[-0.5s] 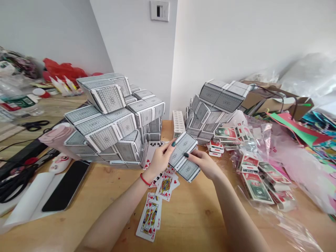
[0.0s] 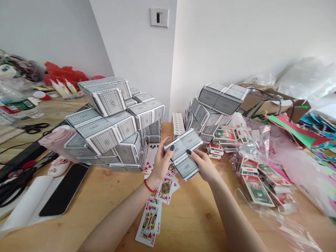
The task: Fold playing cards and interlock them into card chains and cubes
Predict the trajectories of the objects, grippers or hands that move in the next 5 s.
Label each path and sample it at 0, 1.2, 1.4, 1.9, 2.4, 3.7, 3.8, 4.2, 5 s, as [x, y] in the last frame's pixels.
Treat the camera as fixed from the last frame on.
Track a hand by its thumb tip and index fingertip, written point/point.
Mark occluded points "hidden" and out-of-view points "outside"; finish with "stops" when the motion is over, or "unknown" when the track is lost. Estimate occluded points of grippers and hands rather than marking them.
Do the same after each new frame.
gray patterned folded playing card assembly: [185, 153] [185, 149] [185, 147] [183, 149] [184, 160] [183, 159] [181, 158] [181, 161] [184, 161]
left hand: [171, 148]/[170, 138] [177, 151]/[180, 143] [181, 156]/[175, 140] [180, 162]/[178, 137] [180, 171]/[187, 147] [164, 148]/[174, 144] [167, 151]/[175, 145] [180, 158]/[184, 152] [190, 176]/[184, 145]
right hand: [188, 153]/[186, 157] [188, 150]/[183, 144] [189, 149]/[181, 147] [194, 149]/[197, 136] [191, 157]/[188, 150] [196, 151]/[191, 147] [194, 153]/[187, 148] [191, 157]/[182, 152] [193, 153]/[183, 149]

